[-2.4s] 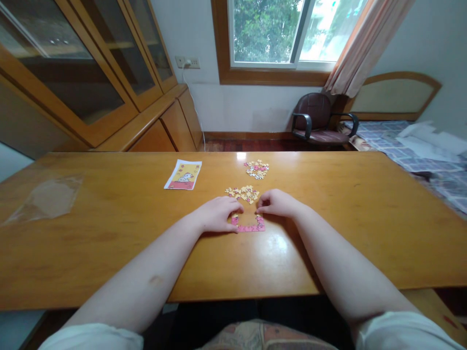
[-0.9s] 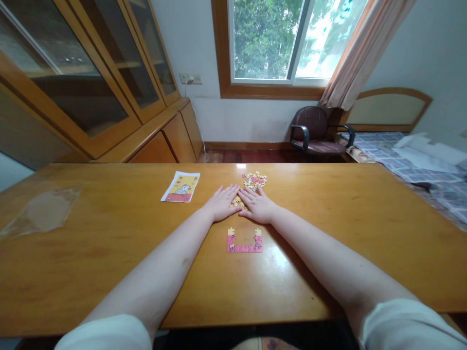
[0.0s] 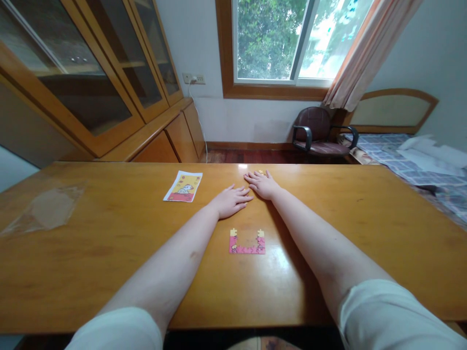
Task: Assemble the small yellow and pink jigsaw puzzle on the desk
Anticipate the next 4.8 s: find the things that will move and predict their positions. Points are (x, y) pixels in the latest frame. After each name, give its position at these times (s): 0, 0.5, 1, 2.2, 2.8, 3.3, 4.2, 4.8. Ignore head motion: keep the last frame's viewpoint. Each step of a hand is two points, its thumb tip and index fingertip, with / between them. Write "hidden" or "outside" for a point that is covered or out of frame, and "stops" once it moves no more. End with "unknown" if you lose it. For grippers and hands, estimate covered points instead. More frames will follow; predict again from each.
pink U-shaped assembled puzzle section: (247, 249) (247, 249) (247, 249) (267, 217) (262, 223) (268, 217) (250, 225) (247, 220)
left hand: (247, 205)/(254, 199) (238, 193)/(242, 190) (232, 245)/(238, 224) (251, 216)/(252, 205) (223, 193)/(222, 183) (230, 198)/(226, 184) (220, 185)/(218, 179) (220, 187)/(223, 180)
right hand: (250, 185)/(244, 177) (256, 177)/(257, 168) (267, 231)/(262, 209) (279, 217)/(275, 203) (272, 224)/(270, 209) (253, 246)/(254, 214) (225, 257)/(233, 223) (225, 241)/(232, 209)

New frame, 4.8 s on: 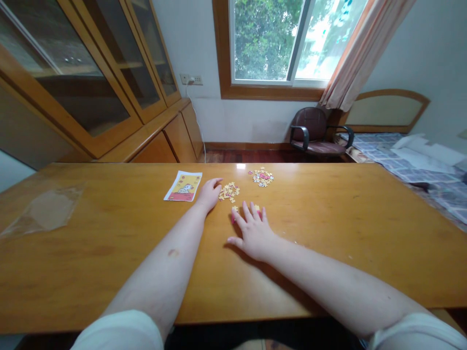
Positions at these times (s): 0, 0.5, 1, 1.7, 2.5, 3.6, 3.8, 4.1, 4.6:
left hand: (219, 186)/(222, 179) (221, 187)/(224, 185) (228, 197)/(227, 196) (238, 197)/(239, 198) (231, 194)/(233, 193) (223, 191)/(228, 192) (226, 195)/(230, 195) (225, 191)/(228, 191) (212, 187)/(219, 183)
right hand: (225, 238)/(232, 207) (250, 189)/(247, 188) (248, 190)/(246, 191) (239, 199)/(239, 196) (243, 198)/(240, 196) (241, 196)/(240, 192) (241, 196)/(241, 192) (242, 193)/(242, 189) (243, 190)/(243, 189)

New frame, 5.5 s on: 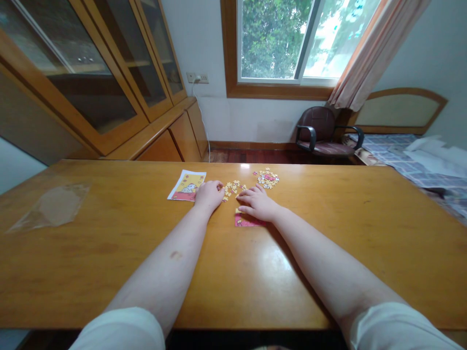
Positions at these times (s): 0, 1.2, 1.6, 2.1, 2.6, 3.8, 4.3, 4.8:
small yellow puzzle piece: hidden hidden hidden hidden (244, 192) (250, 194) (255, 193) (256, 194)
left hand: (223, 188)/(223, 188) (225, 189)/(224, 188) (225, 190)/(225, 191) (234, 189)/(240, 185) (242, 194)/(243, 194) (233, 189)/(235, 189) (232, 192)/(234, 192) (237, 197)/(236, 196)
right hand: (238, 209)/(235, 201) (243, 197)/(240, 197) (244, 195)/(242, 196) (243, 196)/(243, 192) (245, 194)/(246, 193) (253, 193)/(252, 192) (257, 193)/(256, 192) (257, 194)/(257, 194)

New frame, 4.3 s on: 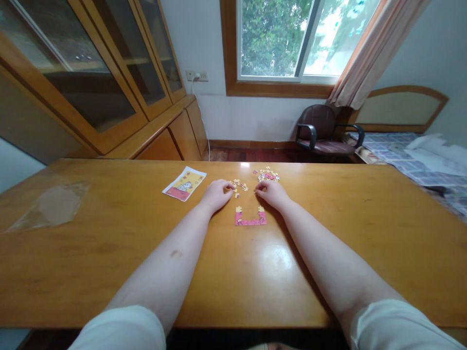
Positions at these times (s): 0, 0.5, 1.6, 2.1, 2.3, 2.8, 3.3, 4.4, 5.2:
small yellow puzzle piece: (255, 192) (256, 193) (256, 194) (257, 194) (257, 194) (257, 194) (255, 195) (246, 198) (253, 196)
left hand: (232, 191)/(234, 191) (237, 196)/(237, 195) (237, 195)/(237, 194) (234, 192)/(236, 192) (232, 191)/(235, 190) (233, 191)/(235, 191) (238, 196)/(236, 194) (242, 201)/(247, 192) (237, 197)/(236, 195)
right hand: (258, 191)/(256, 191) (257, 193)/(257, 192) (257, 195)/(256, 195) (264, 182)/(261, 189) (264, 181)/(262, 189) (257, 193)/(258, 193) (255, 195)/(258, 194) (251, 198)/(245, 197) (255, 196)/(255, 195)

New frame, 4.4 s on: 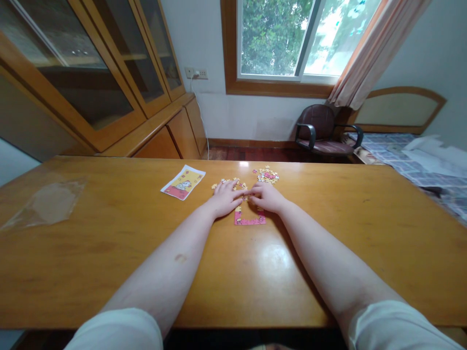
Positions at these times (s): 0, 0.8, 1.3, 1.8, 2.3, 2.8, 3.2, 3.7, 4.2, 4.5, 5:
small yellow puzzle piece: (246, 197) (253, 195) (255, 192) (256, 192) (256, 192) (256, 192) (256, 192) (256, 192) hidden hidden hidden
left hand: (242, 200)/(246, 191) (236, 197)/(236, 195) (239, 196)/(237, 195) (223, 184)/(227, 182) (225, 186)/(229, 182) (233, 191)/(235, 186) (236, 192)/(238, 194) (242, 197)/(244, 189) stops
right hand: (250, 198)/(244, 197) (254, 196)/(255, 195) (257, 193)/(257, 193) (260, 188)/(257, 190) (260, 185)/(259, 189) (259, 185)/(258, 189) (258, 185)/(258, 190) (258, 185)/(257, 190) (250, 194)/(248, 191) (248, 193)/(246, 186) (246, 192)/(245, 179)

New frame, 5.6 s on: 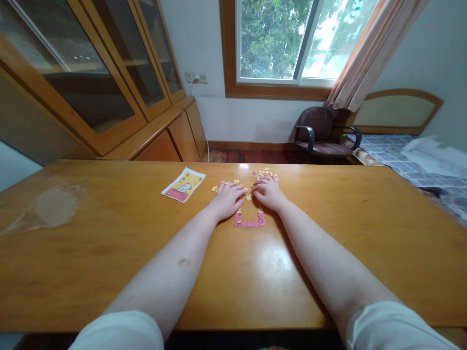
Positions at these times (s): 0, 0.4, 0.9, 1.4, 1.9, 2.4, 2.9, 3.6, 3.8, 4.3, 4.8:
left hand: (243, 200)/(249, 193) (245, 199)/(245, 190) (244, 200)/(246, 195) (243, 199)/(246, 193) (251, 209)/(255, 196) (247, 202)/(247, 192) stops

